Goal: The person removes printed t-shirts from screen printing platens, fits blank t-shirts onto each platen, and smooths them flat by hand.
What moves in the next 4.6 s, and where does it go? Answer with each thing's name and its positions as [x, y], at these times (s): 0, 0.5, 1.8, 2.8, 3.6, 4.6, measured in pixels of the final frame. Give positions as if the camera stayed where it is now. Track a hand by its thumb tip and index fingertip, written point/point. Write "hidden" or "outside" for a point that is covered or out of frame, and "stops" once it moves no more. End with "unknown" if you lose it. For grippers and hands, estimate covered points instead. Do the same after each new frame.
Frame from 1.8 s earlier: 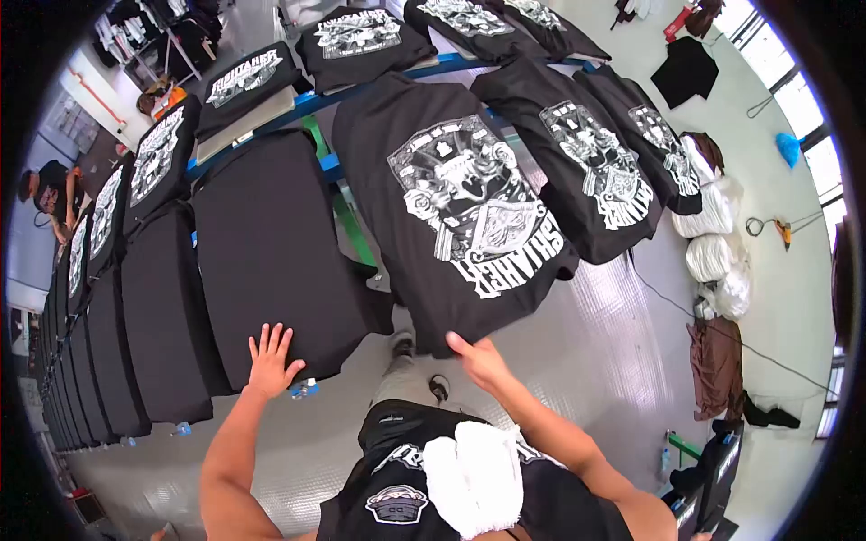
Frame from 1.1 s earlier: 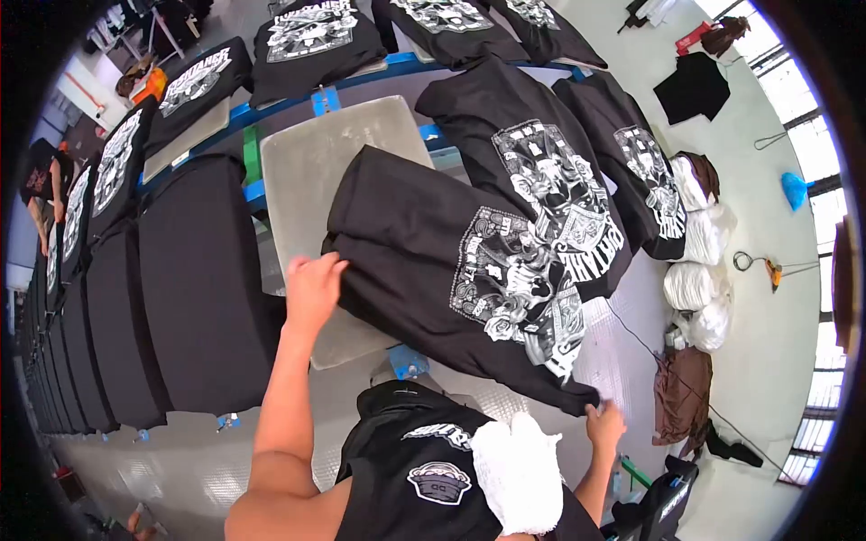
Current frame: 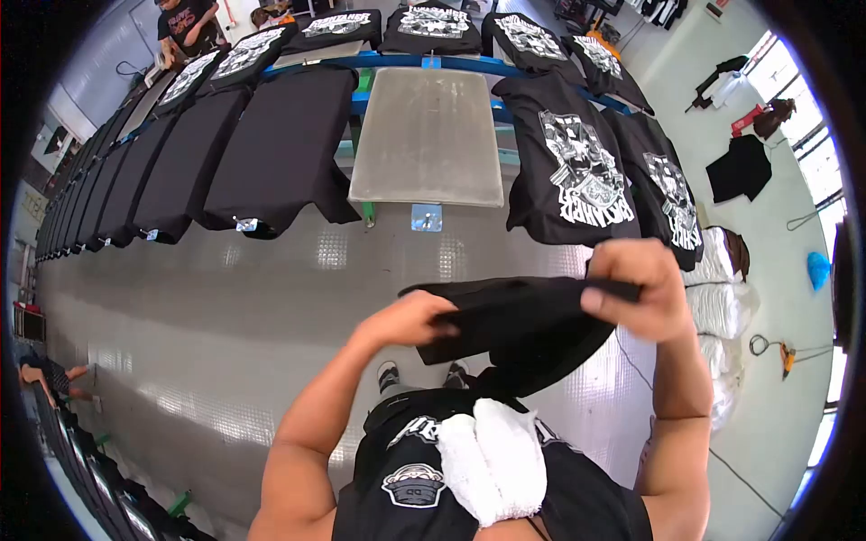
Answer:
black t-shirt with white skull print: [521, 325] [380, 282] [425, 146] [427, 135] [429, 130] [430, 148]
left hand: [449, 329]/[448, 317] [284, 242]/[287, 233] [367, 72]/[363, 77] [370, 61]/[371, 54] [376, 193]/[372, 199] [387, 208]/[387, 217]
right hand: [589, 299]/[620, 292] [551, 258]/[557, 249] [504, 88]/[504, 90] [498, 67]/[499, 63] [499, 192]/[499, 200] [464, 209]/[461, 223]

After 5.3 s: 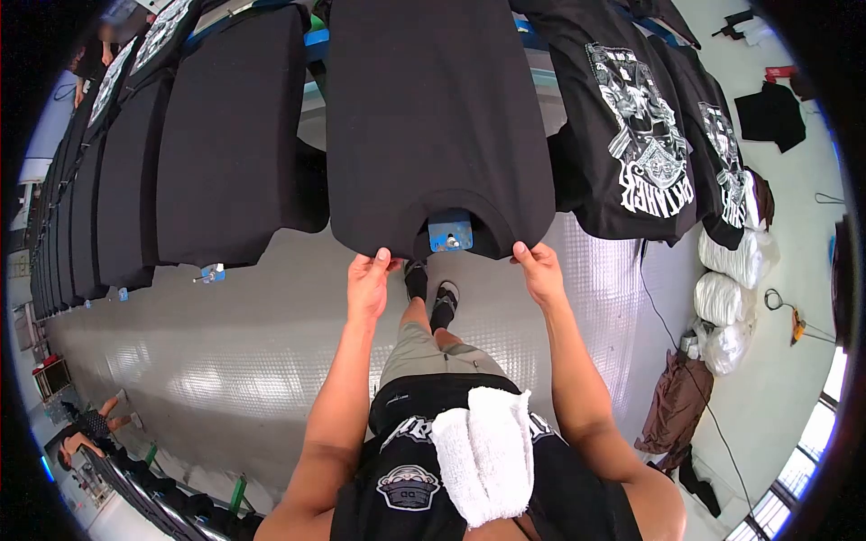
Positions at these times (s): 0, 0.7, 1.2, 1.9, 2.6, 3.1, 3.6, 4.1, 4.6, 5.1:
black t-shirt with white skull print: [437, 122] [435, 124] [431, 113] [430, 116] [433, 110] [435, 108] [435, 101] [435, 93] [432, 107] [416, 70]
left hand: [383, 249]/[388, 242] [394, 255]/[399, 253] [325, 221]/[343, 225] [297, 223]/[311, 230] [339, 221]/[329, 214] [334, 222]/[328, 220] [427, 226]/[435, 217] [445, 192]/[436, 153] [389, 2]/outside [488, 116]/[485, 85]
right hand: [517, 243]/[509, 246] [508, 247]/[504, 257] [555, 197]/[528, 207] [585, 207]/[580, 207] [554, 205]/[556, 195] [555, 200]/[555, 195] [477, 230]/[469, 217] [454, 186]/[452, 146] [445, 7]/outside [496, 119]/[506, 91]

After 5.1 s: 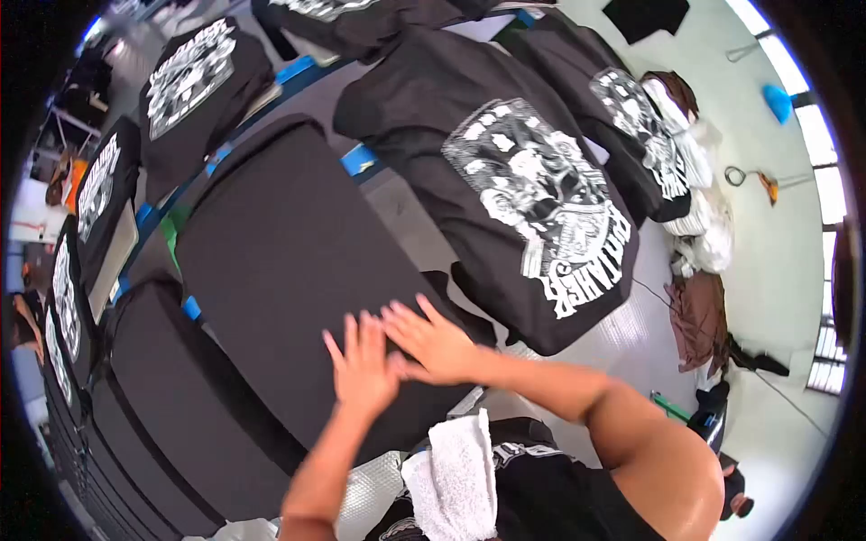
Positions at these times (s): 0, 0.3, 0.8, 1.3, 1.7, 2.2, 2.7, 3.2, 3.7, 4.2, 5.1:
black t-shirt with white skull print: [298, 291] [302, 308] stops
black t-shirt with white skull print: [507, 183] [507, 191] [621, 226] [569, 218] [629, 222] [689, 274] [624, 343] [598, 344] [551, 291] [547, 274] [518, 242]
left hand: [392, 356]/[369, 321] [455, 412]/[432, 380] [529, 267]/[499, 252] [537, 284]/[518, 278] [738, 281]/[741, 273] [763, 349]/[767, 345] [622, 434]/[618, 429] [612, 477]/[609, 476] [574, 366]/[565, 371] [514, 273]/[516, 291] [454, 178]/[445, 198]
right hand: [402, 369]/[392, 321] [546, 354]/[538, 347] [764, 314]/[754, 299] [699, 267]/[694, 268] [725, 262]/[731, 232] [782, 309]/[785, 300] [765, 362]/[763, 356] [737, 312]/[736, 309] [670, 227]/[663, 229] [637, 168]/[633, 170] [572, 106]/[570, 112]

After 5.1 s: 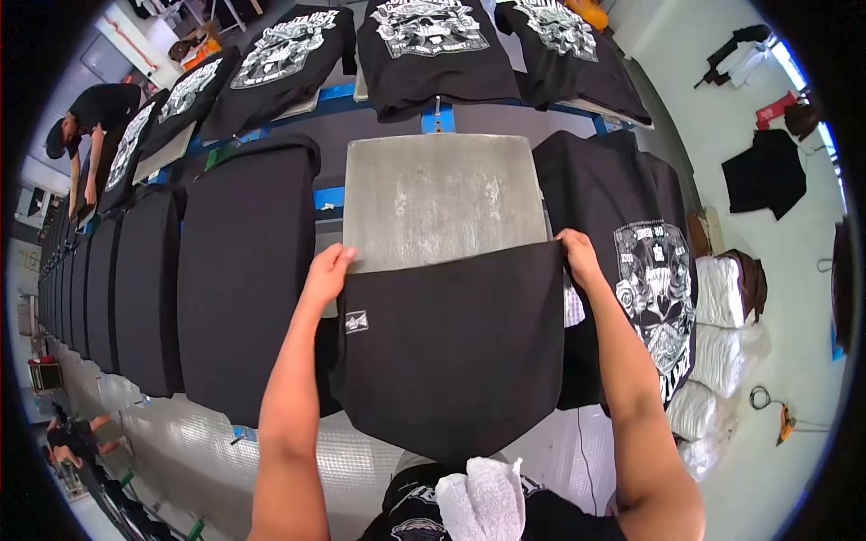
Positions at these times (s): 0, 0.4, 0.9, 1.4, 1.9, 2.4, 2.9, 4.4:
black t-shirt with white skull print: [449, 349] [462, 381] [476, 401] [462, 383] [454, 299] [448, 274] [443, 253] [454, 352]
left hand: [350, 257]/[338, 270] [343, 403]/[339, 397] [356, 436]/[351, 439] [319, 383]/[318, 389] [345, 175]/[335, 173] [334, 150]/[331, 140] [329, 127]/[331, 118] [408, 445]/[404, 439]
right hand: [563, 243]/[557, 249] [565, 290]/[563, 295] [555, 301]/[554, 305] [557, 281]/[553, 286] [569, 171]/[567, 164] [557, 143]/[556, 130] [546, 123]/[549, 115] [507, 437]/[511, 437]

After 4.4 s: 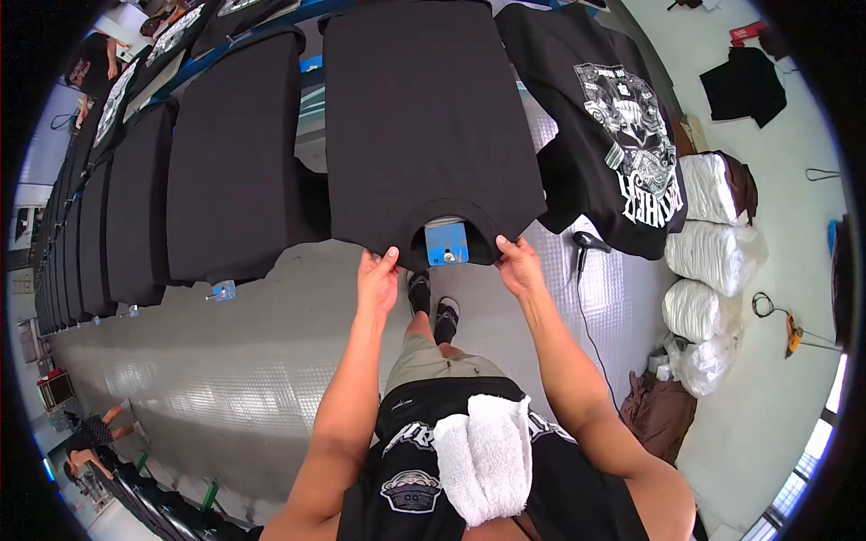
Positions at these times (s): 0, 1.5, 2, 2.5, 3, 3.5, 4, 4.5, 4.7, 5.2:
left hand: [392, 245]/[388, 241] [391, 272]/[389, 270] [393, 266]/[391, 266] [322, 226]/[339, 227] [298, 239]/[309, 246] [331, 251]/[319, 256] [331, 244]/[326, 240] [433, 254]/[439, 223] [411, 181]/[404, 154] [375, 30]/[360, 17]
right hand: [500, 234]/[505, 236] [502, 267]/[505, 270] [497, 259]/[501, 265] [549, 193]/[529, 193] [578, 211]/[570, 209] [554, 222]/[558, 223] [550, 224]/[552, 218] [463, 249]/[453, 222] [443, 177]/[445, 149] [451, 27]/[470, 12]

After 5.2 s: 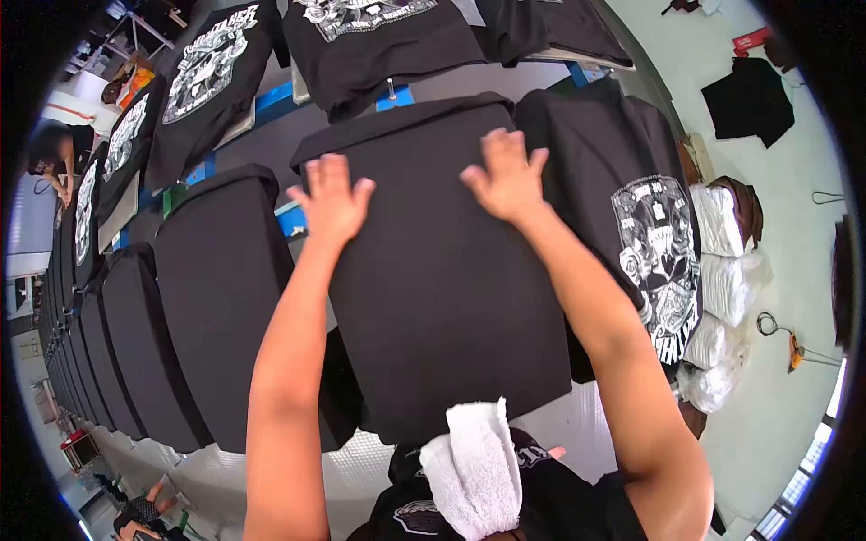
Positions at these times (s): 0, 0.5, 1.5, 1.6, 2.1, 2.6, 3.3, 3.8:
black t-shirt with white skull print: [440, 270] [441, 263] [409, 267] stops
black t-shirt with white skull print: [633, 230] [633, 230] [633, 230] [633, 230] [671, 259] [643, 261] [777, 391] [792, 434]
left hand: [365, 184]/[340, 157] [384, 217]/[357, 185] [617, 265]/[596, 247] [601, 219]/[568, 209] [704, 259]/[691, 257] [618, 275]/[607, 270] unknown
right hand: [469, 176]/[489, 139] [401, 452]/[384, 424] [720, 414]/[715, 411] [692, 396]/[684, 393] [703, 351]/[703, 346] [707, 356]/[707, 359] unknown

